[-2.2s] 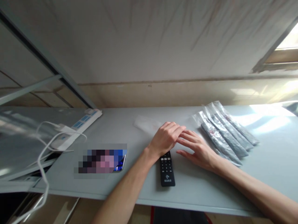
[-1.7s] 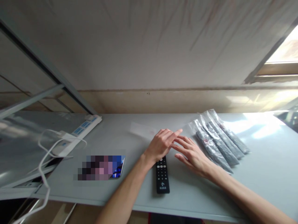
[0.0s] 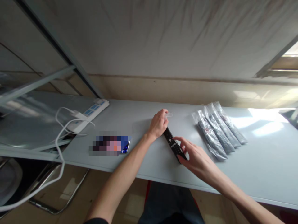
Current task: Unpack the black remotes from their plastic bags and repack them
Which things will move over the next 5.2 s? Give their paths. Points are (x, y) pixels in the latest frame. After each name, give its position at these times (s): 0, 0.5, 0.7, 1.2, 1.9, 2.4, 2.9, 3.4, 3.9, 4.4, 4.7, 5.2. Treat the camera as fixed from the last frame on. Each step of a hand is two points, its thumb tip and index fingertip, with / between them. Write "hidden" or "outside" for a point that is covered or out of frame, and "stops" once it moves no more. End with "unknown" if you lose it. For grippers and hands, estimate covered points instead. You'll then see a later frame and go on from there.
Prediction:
black remote control: (175, 146) (197, 128) (196, 133) (199, 125) (192, 128) (191, 127) (194, 124) (195, 123) (197, 123) (196, 124) (197, 124) (193, 126)
clear plastic bag: (148, 125) (148, 125) (149, 124) (154, 122) (152, 119) (151, 120) (152, 119) (151, 124) (152, 124) (153, 123) stops
left hand: (166, 119)/(169, 114) (163, 121)/(170, 115) (170, 123)/(173, 120) (174, 122)/(179, 120) (174, 124)/(174, 127) (175, 121)/(174, 124) (167, 126)/(176, 122) (171, 126)/(176, 119) (172, 127)/(178, 119) (173, 129)/(180, 121) (174, 130)/(179, 122) (175, 130)/(182, 123)
right hand: (181, 155)/(172, 141) (211, 111)/(206, 111) (209, 116)/(203, 116) (215, 115)/(212, 115) (205, 117)/(205, 119) (206, 116)/(206, 117) (210, 115)/(210, 117) (211, 115)/(211, 117) (214, 115)/(215, 117) (211, 115)/(214, 118) (211, 113)/(213, 119) (202, 116)/(208, 124)

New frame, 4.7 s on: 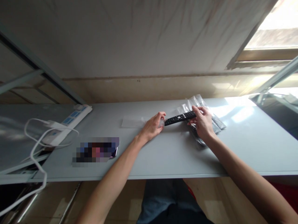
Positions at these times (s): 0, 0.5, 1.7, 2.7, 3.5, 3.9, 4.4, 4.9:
black remote control: (181, 118) (177, 120) (173, 122) (161, 124) (172, 116) (167, 121) (143, 127) (172, 123)
clear plastic bag: (141, 123) (142, 123) (145, 123) (149, 123) (160, 117) (161, 121) (147, 126) (173, 122)
left hand: (161, 126)/(165, 118) (163, 126)/(168, 119) (162, 127)/(167, 114) (163, 124)/(166, 122) (157, 119)/(159, 116) (156, 121)/(160, 120) (164, 123)/(163, 123) (172, 130)/(173, 115)
right hand: (192, 106)/(194, 111) (184, 109)/(191, 116) (177, 115)/(182, 119) (168, 126)/(171, 123) (184, 112)/(191, 115) (178, 116)/(181, 119) (167, 128)/(164, 130) (187, 109)/(187, 110)

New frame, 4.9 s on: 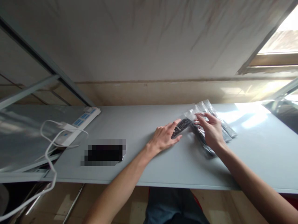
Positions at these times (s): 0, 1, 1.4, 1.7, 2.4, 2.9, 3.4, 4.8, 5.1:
black remote control: (179, 128) (189, 138) stops
clear plastic bag: (180, 128) (187, 134) stops
left hand: (180, 136)/(180, 120) (183, 142)/(182, 138) (181, 135)/(182, 132) (171, 132)/(173, 136) (160, 132)/(159, 133) (160, 134)/(158, 133) (167, 141)/(168, 143) (159, 133)/(158, 132) (159, 134)/(159, 132)
right hand: (196, 115)/(195, 115) (184, 128)/(176, 124) (187, 125)/(185, 120) (189, 128)/(189, 130) (193, 137)/(196, 140) (195, 136)/(198, 139) (194, 138)/(199, 141) (186, 139)/(175, 133) (186, 139)/(175, 132)

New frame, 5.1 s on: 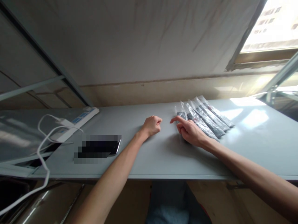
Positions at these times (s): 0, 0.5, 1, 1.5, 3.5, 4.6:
black remote control: (183, 121) (183, 121) (175, 124) (172, 116) (147, 99) (159, 130)
clear plastic bag: (181, 117) (181, 117) (175, 120) (168, 113) (192, 85) (165, 117)
left hand: (156, 128)/(155, 125) (158, 128)/(160, 129) (166, 125)/(172, 126) (160, 109)/(154, 106) (150, 104)/(149, 105) (164, 119)/(165, 117)
right hand: (183, 130)/(171, 123) (185, 122)/(179, 118) (177, 131)/(170, 124) (178, 126)/(173, 117) (218, 88)/(214, 85) (177, 120)/(169, 112)

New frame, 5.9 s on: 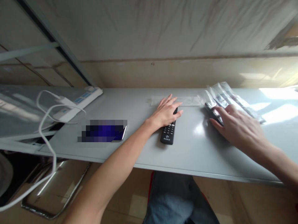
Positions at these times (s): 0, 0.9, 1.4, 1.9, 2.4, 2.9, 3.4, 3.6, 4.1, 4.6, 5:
black remote control: (217, 115) (195, 87) (186, 99) (183, 91) (194, 76) (183, 89) (166, 94) (175, 100) (176, 100) (194, 111) (184, 120)
clear plastic bag with red mark: (215, 112) (189, 74) (177, 93) (174, 88) (188, 76) (222, 32) (201, 93) (190, 98) stops
left hand: (182, 113)/(184, 106) (175, 119)/(187, 104) (188, 95)/(187, 100) (174, 85)/(173, 92) (173, 90)/(170, 91) (178, 91)/(178, 95) (174, 94)/(175, 88) (185, 104)/(188, 98) (185, 92)/(184, 104) (182, 90)/(185, 106) (168, 88)/(175, 99)
right hand: (213, 119)/(215, 112) (195, 95)/(197, 80) (186, 108)/(192, 92) (202, 90)/(198, 94) (220, 59)/(217, 60) outside (210, 90)/(216, 89) (205, 89)/(210, 85) (189, 98)/(183, 103) (192, 95)/(198, 106) (182, 105)/(189, 115)

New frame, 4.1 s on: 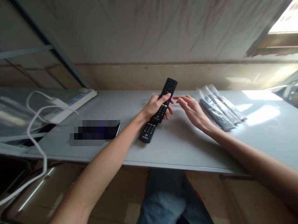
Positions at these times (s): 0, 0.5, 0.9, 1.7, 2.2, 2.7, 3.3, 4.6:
clear plastic bag: (172, 102) (172, 102) (172, 102) (172, 102) (172, 102) (172, 102) (163, 101) (161, 102)
black remote control: (165, 100) (182, 111) (174, 120) (164, 123) stops
clear plastic bag with red mark: (179, 98) (179, 98) (179, 98) (179, 98) (179, 98) (169, 99) (168, 101) (166, 100)
left hand: (172, 93)/(172, 104) (170, 92)/(174, 106) (158, 90)/(165, 100) (149, 87)/(156, 89) (142, 88)/(142, 82) (151, 100)/(144, 86) (149, 104)/(144, 87) (149, 103)/(152, 102)
right hand: (177, 99)/(172, 103) (180, 97)/(186, 106) (171, 105)/(178, 115) (168, 116)/(166, 111) (183, 102)/(178, 97) (178, 109)/(174, 102) (184, 111)/(178, 108) (184, 106)/(177, 104)

